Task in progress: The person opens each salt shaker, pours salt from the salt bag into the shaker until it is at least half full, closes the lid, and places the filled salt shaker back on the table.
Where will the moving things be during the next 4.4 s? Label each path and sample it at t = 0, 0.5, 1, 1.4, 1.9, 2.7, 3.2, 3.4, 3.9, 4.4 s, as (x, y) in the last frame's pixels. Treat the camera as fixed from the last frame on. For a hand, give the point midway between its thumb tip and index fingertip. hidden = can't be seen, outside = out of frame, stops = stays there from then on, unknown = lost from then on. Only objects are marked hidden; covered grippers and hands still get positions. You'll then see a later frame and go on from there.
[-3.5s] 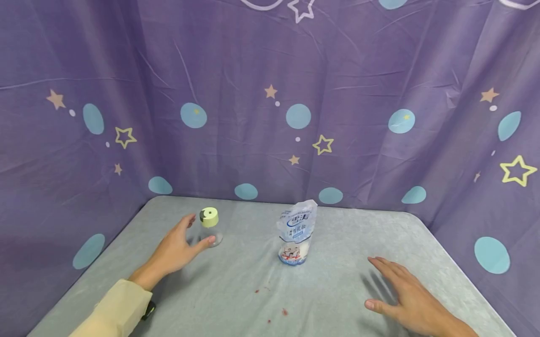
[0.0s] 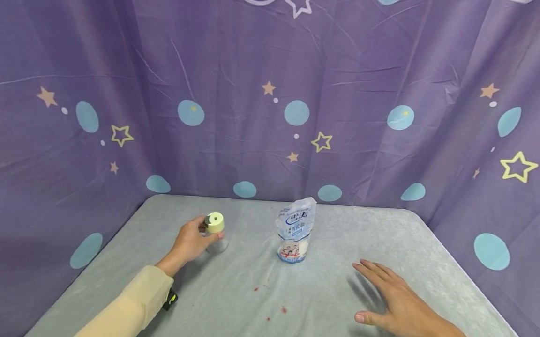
clear glass salt shaker jar: (218, 240) (221, 243) (225, 248) (227, 251) (231, 256) (236, 262) (240, 267) (242, 269) (247, 275) (251, 278)
pale green salt shaker lid: (214, 223) (218, 226) (222, 231) (225, 234) (229, 237) (233, 243) (238, 247) (240, 250) (245, 255) (249, 259)
left hand: (211, 226) (215, 231) (220, 236) (223, 240) (227, 244) (232, 249) (237, 254) (239, 256) (244, 261) (250, 265)
right hand: (349, 291) (348, 291) (347, 292) (346, 292) (345, 293) (342, 295) (341, 296) (340, 296) (339, 299) (336, 301)

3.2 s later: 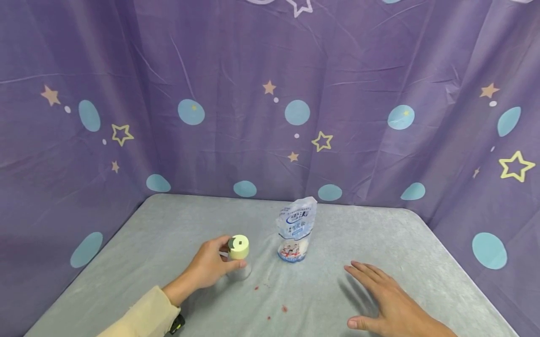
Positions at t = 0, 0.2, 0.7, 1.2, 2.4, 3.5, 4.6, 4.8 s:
clear glass salt shaker jar: (240, 266) (242, 268) (247, 273) (252, 277) (263, 287) (274, 294) (282, 301) (282, 302)
pale green salt shaker lid: (239, 246) (240, 249) (246, 254) (250, 258) (262, 267) (275, 274) (283, 280) (284, 281)
left hand: (237, 253) (239, 255) (245, 260) (250, 264) (261, 274) (274, 282) (282, 289) (283, 290)
right hand: (341, 294) (341, 295) (339, 297) (337, 300) (333, 302) (330, 303) (325, 302) (324, 302)

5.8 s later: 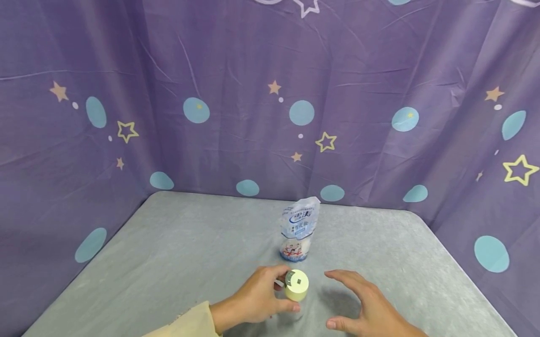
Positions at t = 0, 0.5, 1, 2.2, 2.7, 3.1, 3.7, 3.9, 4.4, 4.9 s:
clear glass salt shaker jar: (294, 306) (298, 308) (301, 311) (306, 314) (307, 315) (307, 313) (305, 311) stops
pale green salt shaker lid: (296, 285) (300, 288) (305, 290) (311, 294) (312, 295) (315, 296) (318, 296) stops
left hand: (294, 294) (298, 297) (302, 299) (309, 303) (308, 305) (307, 310) (306, 313) stops
right hand: (320, 297) (318, 294) (314, 293) (304, 294) (302, 296) (306, 295) (310, 296) stops

